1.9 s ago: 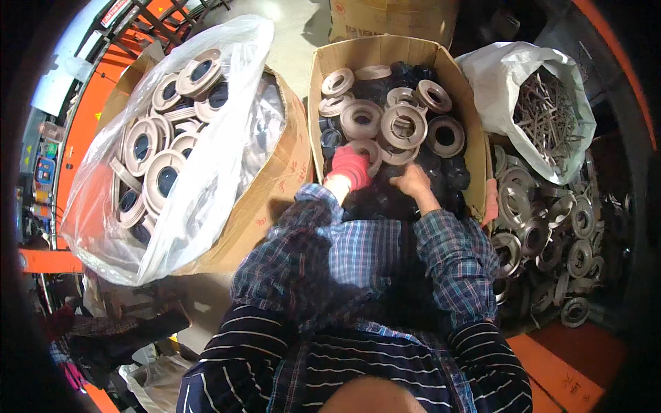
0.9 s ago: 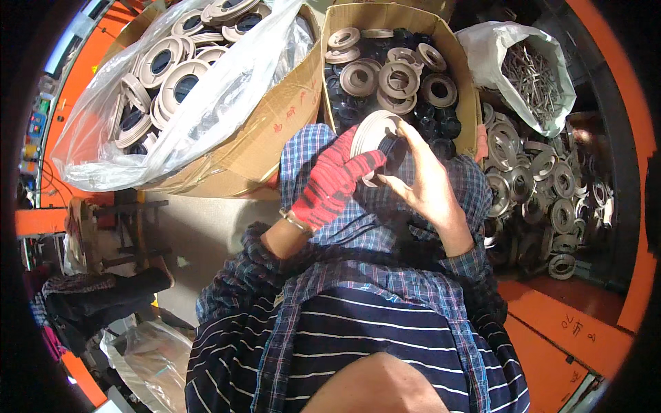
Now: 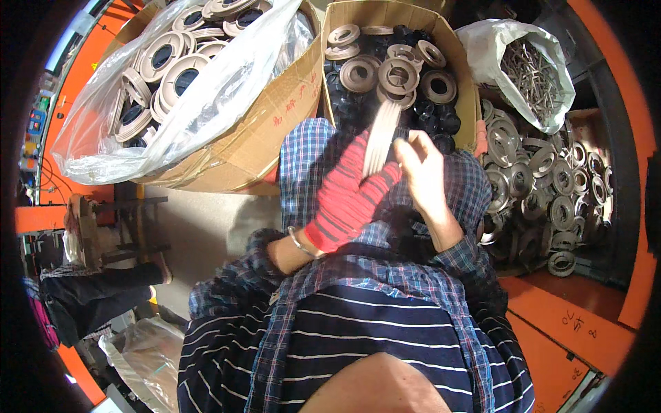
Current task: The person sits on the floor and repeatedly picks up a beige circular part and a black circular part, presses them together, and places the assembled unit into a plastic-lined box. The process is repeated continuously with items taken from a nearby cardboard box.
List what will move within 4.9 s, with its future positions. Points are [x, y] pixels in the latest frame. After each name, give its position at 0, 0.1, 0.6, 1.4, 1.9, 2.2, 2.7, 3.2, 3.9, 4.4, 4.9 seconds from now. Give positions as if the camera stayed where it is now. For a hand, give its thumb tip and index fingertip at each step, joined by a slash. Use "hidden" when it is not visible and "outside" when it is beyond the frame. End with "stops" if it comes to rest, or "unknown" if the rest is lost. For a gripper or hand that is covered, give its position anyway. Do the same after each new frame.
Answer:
beige plastic ring: [381, 141] [388, 144] [392, 147] [383, 163] [382, 168] [389, 165] [395, 170] [372, 178] [139, 44] stops
beige plastic ring: [388, 136] [388, 136] [388, 136] [388, 136] [388, 136] [388, 136] [388, 136] [385, 132] [382, 127] [352, 132] [362, 146]
black round cap: [398, 148] [403, 155] [401, 161] [398, 169] [395, 173] [391, 171] [383, 167] [372, 162] hidden hidden hidden
black round cap: hidden hidden hidden hidden hidden hidden hidden hidden hidden [416, 118] [380, 149]
left hand: [388, 172]/[370, 134] [394, 178]/[379, 135] [394, 179]/[380, 140] [382, 172]/[380, 151] [385, 179]/[383, 160] [384, 191]/[392, 166] [389, 205]/[391, 165] [337, 222]/[363, 180] [369, 125]/[370, 117] [343, 129]/[345, 119] [365, 158]/[363, 130]
right hand: [398, 138]/[398, 138] [405, 133]/[386, 152] [397, 146]/[395, 146] [382, 184]/[404, 151] [386, 177]/[400, 162] [408, 155]/[383, 180] [422, 158]/[377, 168] [395, 153]/[368, 177] [370, 149]/[374, 134] [412, 126]/[409, 118] [368, 160]/[381, 122]

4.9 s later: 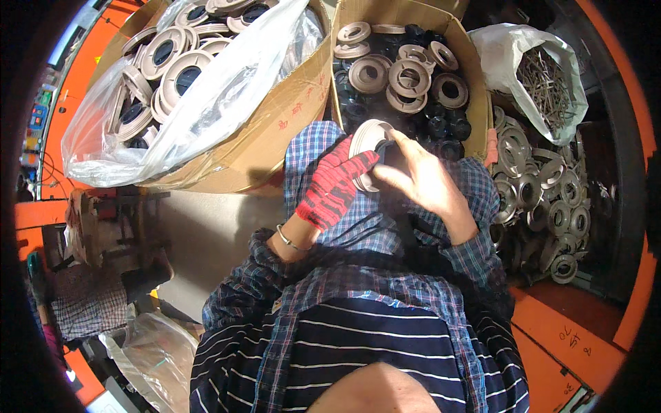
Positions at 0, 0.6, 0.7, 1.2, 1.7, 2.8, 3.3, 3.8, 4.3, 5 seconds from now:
beige plastic ring: [371, 154] [376, 150] [372, 152] [375, 159] [373, 157] [182, 43] [185, 95] stops
black round cap: [388, 155] [391, 154] [388, 154] [391, 167] [390, 167] [174, 37] [190, 94] stops
beige ring with black center: hidden hidden hidden hidden hidden hidden hidden hidden [163, 59] [196, 62]
left hand: [374, 167]/[372, 138] [382, 179]/[370, 143] [379, 178]/[369, 144] [375, 186]/[363, 151] [374, 190]/[365, 159] [187, 114]/[161, 86] [127, 48]/[115, 33] [143, 50]/[143, 38] [183, 75]/[167, 48] [185, 62]/[164, 37]
right hand: [377, 170]/[392, 130] [389, 157]/[391, 158] [384, 174]/[397, 146] [377, 181]/[400, 145] [376, 177]/[393, 152] [389, 154]/[383, 169] [394, 173]/[393, 180] [403, 172]/[400, 180] [400, 166]/[398, 174] [402, 165]/[398, 174]

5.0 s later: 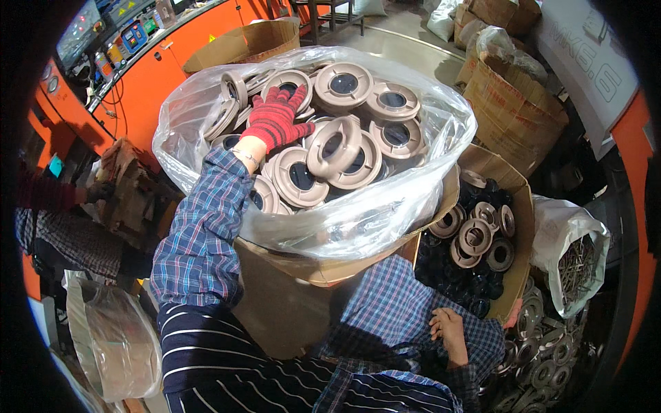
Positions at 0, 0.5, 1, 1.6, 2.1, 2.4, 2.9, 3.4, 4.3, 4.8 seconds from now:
beige plastic ring: [474, 236] [474, 236] [474, 236] [474, 236] [474, 236] [474, 236] [474, 236] [474, 236] [475, 235] [447, 273]
beige plastic ring: [466, 253] [466, 253] [466, 253] [466, 253] [466, 253] [466, 253] [466, 253] [466, 253] [466, 253] [453, 259]
beige plastic ring: [500, 255] [500, 255] [500, 255] [500, 255] [500, 255] [500, 255] [500, 255] [500, 255] [500, 255] [476, 265]
large clear plastic bag: [318, 153] [318, 154] [308, 138] [313, 137] [307, 138] [301, 141] [325, 151] [336, 134] [310, 136] [310, 136]
left hand: [310, 129]/[302, 86] [194, 100]/[171, 75] [172, 51]/[169, 52] [147, 51]/[139, 60] [114, 67]/[109, 75] [105, 73]/[92, 76] [298, 81]/[293, 57] [301, 19]/outside [309, 113]/[312, 104] [344, 107]/[345, 85]
right hand: [440, 309]/[432, 314] [492, 181]/[489, 183] [443, 66]/[441, 68] [476, 70]/[473, 76] [508, 79]/[503, 76] [521, 134]/[516, 134] [534, 100]/[529, 104] [489, 108]/[484, 119] [480, 244]/[497, 243] [446, 281]/[456, 278]

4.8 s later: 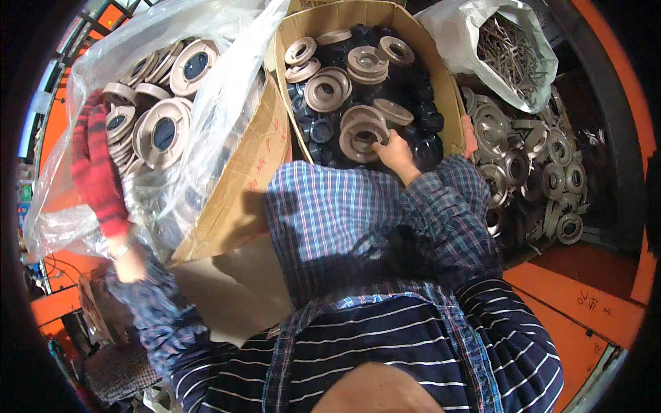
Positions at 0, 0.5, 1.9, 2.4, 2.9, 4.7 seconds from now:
beige plastic ring: [365, 139] [394, 159] [338, 184] [347, 201] [340, 197] [112, 192]
beige plastic ring: [362, 122] [358, 128] [358, 128] [358, 128] [358, 128] [333, 178]
black round cap: hidden hidden [378, 146] [364, 206] [352, 199] [112, 196]
left hand: [107, 124]/[103, 106] [374, 244]/[369, 231] [332, 205]/[329, 180] [347, 219]/[339, 190] [353, 225]/[336, 188] [330, 187]/[327, 167]
right hand: [373, 146]/[385, 136] [402, 169]/[402, 167] [380, 138]/[379, 127] [360, 223]/[360, 175] [361, 211]/[367, 174] [389, 173]/[390, 165]

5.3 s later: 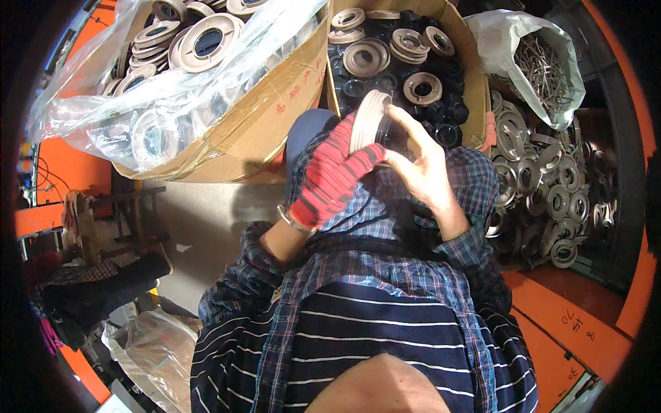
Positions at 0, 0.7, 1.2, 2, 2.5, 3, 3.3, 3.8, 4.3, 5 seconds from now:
beige plastic ring: [370, 126] [396, 178] [114, 48] [131, 59] stops
beige plastic ring: [422, 89] [422, 89] [422, 88] [363, 131] [362, 137] [376, 141] [369, 145] [374, 153] [370, 213] [209, 42]
black round cap: [390, 130] [396, 171] [115, 47] [130, 59] stops
black round cap: hidden hidden hidden [455, 114] [376, 140] [394, 147] [388, 148] [388, 160] [369, 206] [209, 41]
left hand: [379, 155]/[365, 119] [376, 209]/[404, 187] [162, 22]/[119, 13] [364, 143]/[365, 126] [358, 146]/[361, 122] [390, 175]/[374, 133] [378, 168]/[369, 134] [376, 177]/[368, 142] [331, 230]/[367, 209] [385, 86]/[375, 55]
right hand: [381, 152]/[391, 110] [398, 158]/[372, 152] [414, 109]/[420, 97] [460, 122]/[455, 112] [371, 157]/[379, 136] [386, 145]/[385, 129] [379, 164]/[389, 133] [369, 173]/[395, 132] [372, 190]/[358, 184] [434, 149]/[432, 127]

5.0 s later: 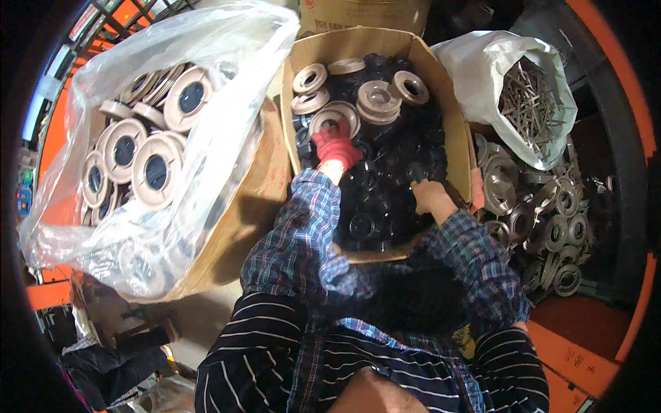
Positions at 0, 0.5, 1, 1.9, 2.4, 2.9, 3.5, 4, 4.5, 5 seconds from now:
beige plastic ring: [329, 126] [380, 185] [350, 256] [349, 240] [366, 305] [119, 126] [141, 131] stops
beige plastic ring: [345, 118] [345, 118] [345, 118] [345, 118] [345, 118] [345, 118] [346, 128] [361, 199] [364, 273] [364, 303]
black round cap: hidden [408, 161] [373, 241] [365, 225] [366, 288] [116, 131] [142, 126] stops
black round cap: hidden hidden hidden hidden hidden [390, 214] [383, 195] [403, 200] [376, 277] [378, 294]
left hand: [359, 153]/[343, 119] [389, 198]/[386, 179] [358, 261]/[364, 234] [347, 290]/[342, 255] [333, 352]/[359, 343] [81, 153]/[66, 135] [360, 159]/[352, 119] [335, 187]/[345, 178] [360, 276]/[362, 248] [358, 296]/[363, 280]
right hand: [420, 210]/[415, 184] [404, 173]/[419, 152] [349, 290]/[371, 248] [362, 268]/[374, 241] [363, 318]/[348, 293] [387, 224]/[393, 197] [377, 208]/[393, 181] [414, 188]/[395, 178] [362, 283]/[368, 267] [365, 305]/[377, 274]

